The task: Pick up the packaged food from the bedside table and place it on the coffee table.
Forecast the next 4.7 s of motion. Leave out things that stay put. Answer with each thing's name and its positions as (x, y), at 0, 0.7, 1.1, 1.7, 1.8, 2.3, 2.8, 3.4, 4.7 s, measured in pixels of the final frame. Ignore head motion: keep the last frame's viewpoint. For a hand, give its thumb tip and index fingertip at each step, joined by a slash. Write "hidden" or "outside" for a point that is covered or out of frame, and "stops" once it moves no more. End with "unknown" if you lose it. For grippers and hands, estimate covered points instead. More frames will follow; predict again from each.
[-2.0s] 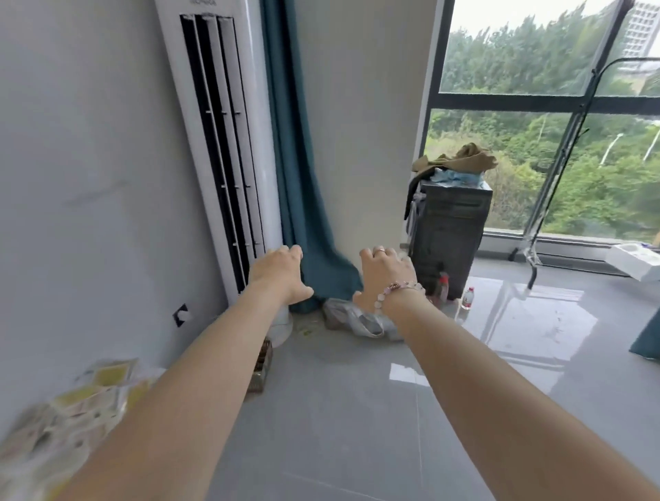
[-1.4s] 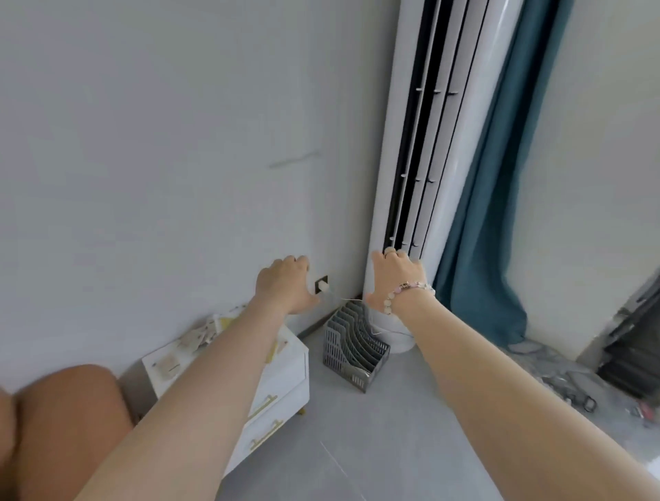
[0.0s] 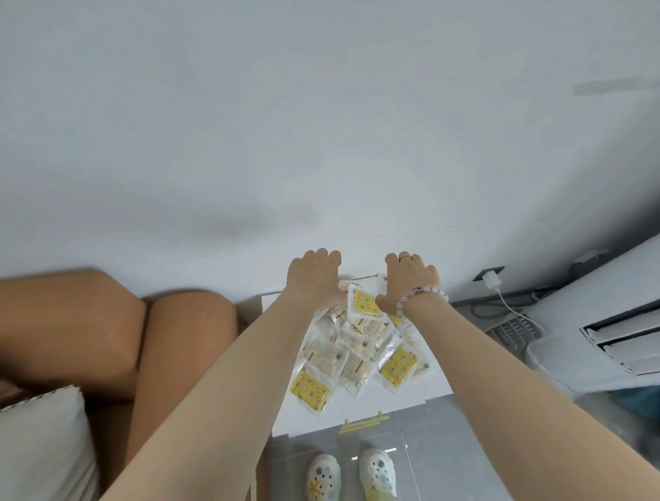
bunch of food packets, yellow patterned front showing: (310, 388) (310, 388) (310, 388) (310, 388) (310, 388) (319, 387) (308, 383) (331, 316) outside
bunch of food packets, white printed back showing: (355, 370) (355, 370) (355, 370) (355, 370) (355, 370) (342, 365) (341, 364) (386, 321) outside
left hand: (337, 284)/(336, 257) (313, 340)/(309, 318) (310, 375)/(323, 335) (311, 372)/(329, 338) (311, 382)/(328, 340) (308, 389)/(317, 359) (304, 387)/(297, 374) (335, 320)/(318, 324) outside
right hand: (382, 286)/(389, 262) (350, 341)/(356, 317) (349, 370)/(357, 329) (343, 374)/(354, 334) (341, 372)/(353, 336) (342, 371)/(355, 348) (334, 372)/(350, 366) (372, 320)/(387, 332) outside

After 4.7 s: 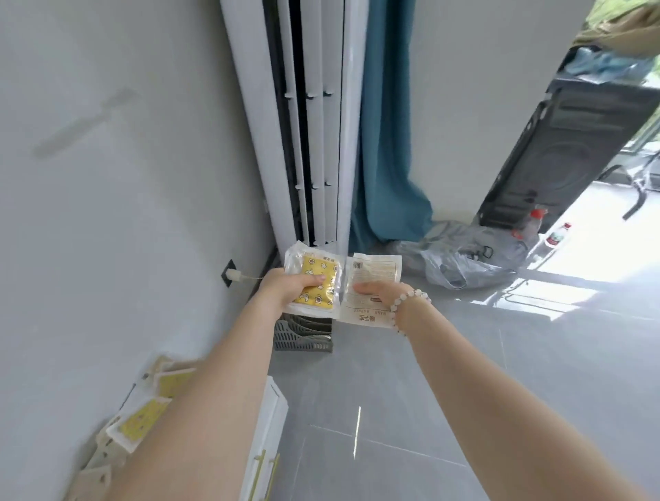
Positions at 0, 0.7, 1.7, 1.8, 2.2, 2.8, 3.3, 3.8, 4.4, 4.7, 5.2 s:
bunch of food packets, yellow patterned front showing: (317, 281) (641, 321) outside outside outside hidden hidden hidden hidden hidden hidden
bunch of food packets, white printed back showing: (371, 289) (654, 357) outside outside outside hidden hidden hidden hidden hidden hidden
left hand: (327, 281)/(317, 280) (624, 322)/(593, 312) outside outside outside unknown
right hand: (344, 287)/(361, 293) (634, 345)/(617, 350) outside outside outside unknown

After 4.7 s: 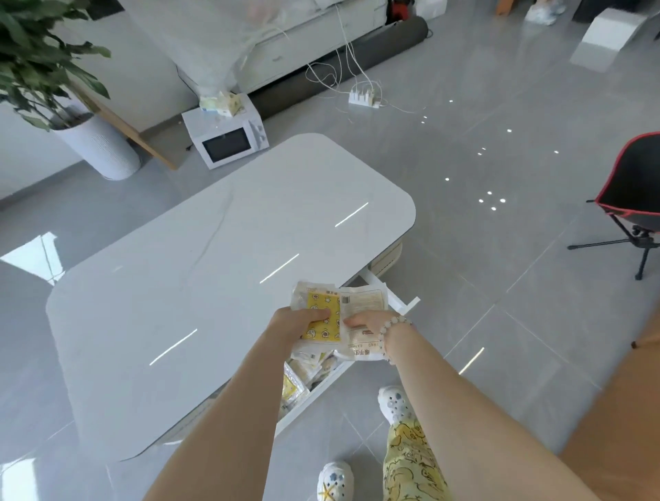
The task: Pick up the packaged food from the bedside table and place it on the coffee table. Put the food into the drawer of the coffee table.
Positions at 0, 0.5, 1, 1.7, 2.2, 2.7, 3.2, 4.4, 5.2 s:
bunch of food packets, yellow patterned front showing: (321, 315) (340, 289) (331, 322) (329, 337) (334, 329) (335, 326) (332, 322) hidden hidden
bunch of food packets, white printed back showing: (365, 322) (377, 277) (359, 303) (346, 324) (350, 319) (353, 318) (348, 315) hidden hidden
left hand: (332, 313)/(322, 314) (348, 281)/(338, 292) (334, 313)/(323, 324) (329, 335)/(327, 336) (334, 329)/(324, 331) (334, 328)/(311, 329) (338, 325)/(314, 326) (4, 364)/outside unknown
right hand: (348, 304)/(368, 316) (360, 277)/(380, 281) (341, 312)/(361, 316) (342, 332)/(349, 326) (349, 325)/(355, 315) (349, 322)/(362, 309) (350, 319)/(359, 303) (60, 276)/(15, 248) unknown

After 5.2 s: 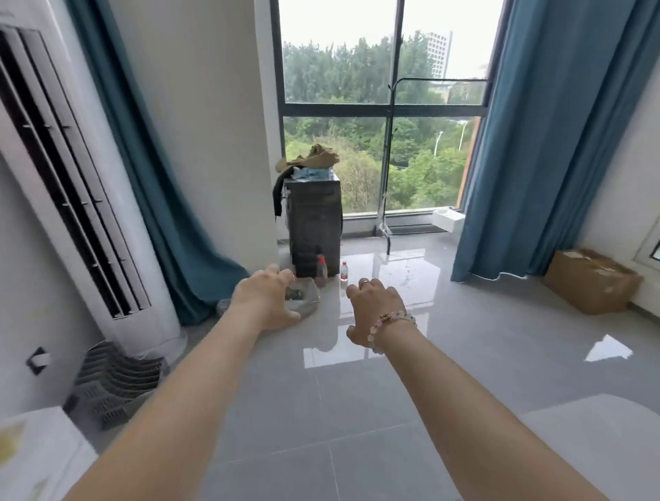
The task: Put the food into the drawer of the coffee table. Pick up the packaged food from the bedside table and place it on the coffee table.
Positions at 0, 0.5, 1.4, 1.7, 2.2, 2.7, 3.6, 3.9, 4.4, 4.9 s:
left hand: (304, 309)/(294, 276) (165, 312)/(154, 280) (42, 309)/(13, 292) outside outside outside outside outside outside outside
right hand: (350, 320)/(350, 293) (205, 288)/(207, 263) (89, 276)/(82, 264) (24, 292)/(8, 281) outside outside outside outside outside outside

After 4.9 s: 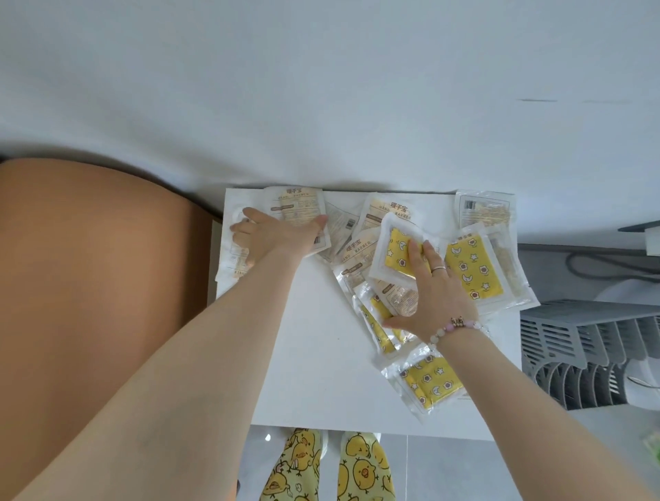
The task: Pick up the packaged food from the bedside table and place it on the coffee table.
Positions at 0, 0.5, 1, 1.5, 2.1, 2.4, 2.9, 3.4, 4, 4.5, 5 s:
bunch of food packets, white printed back showing: (296, 217) (258, 235) (263, 238) (264, 280) (399, 269) hidden hidden hidden hidden hidden hidden
bunch of food packets, yellow patterned front showing: (406, 253) (404, 256) (407, 252) (424, 276) (578, 284) outside outside hidden hidden hidden hidden
left hand: (324, 215)/(242, 212) (287, 241)/(227, 246) (290, 248)/(247, 247) (299, 281)/(251, 281) (437, 251)/(387, 269) unknown
right hand: (377, 319)/(413, 236) (383, 302)/(408, 236) (403, 270)/(409, 243) (423, 273)/(427, 291) outside/(650, 332) unknown

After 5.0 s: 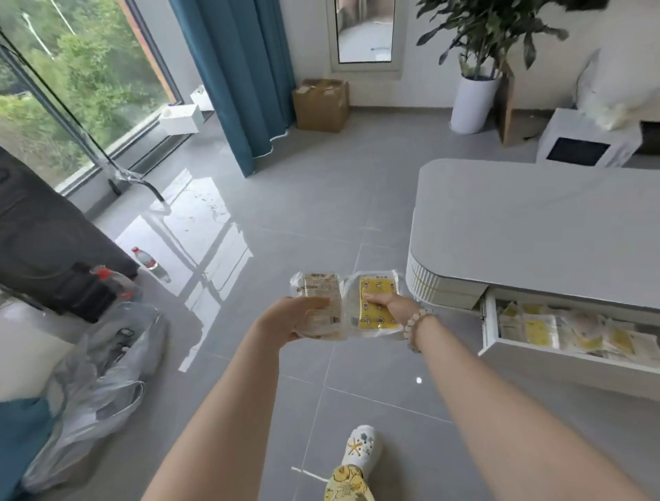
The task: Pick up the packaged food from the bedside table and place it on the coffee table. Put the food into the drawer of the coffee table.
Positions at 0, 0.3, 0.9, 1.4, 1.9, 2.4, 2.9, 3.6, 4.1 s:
bunch of food packets, white printed back showing: (319, 304) (366, 255) (463, 238) (593, 261) outside outside outside (624, 314) (567, 325)
bunch of food packets, yellow patterned front showing: (375, 303) (420, 265) (512, 268) (655, 304) outside outside outside outside (602, 338)
left hand: (329, 303)/(323, 303) (377, 255)/(374, 257) (474, 243)/(467, 245) (608, 270)/(596, 270) outside outside outside (645, 323)/(630, 326) (581, 329)/(568, 332)
right hand: (358, 298)/(361, 302) (404, 250)/(404, 264) (504, 253)/(501, 263) (646, 285)/(636, 293) outside outside outside outside/(653, 343) (602, 327)/(605, 343)

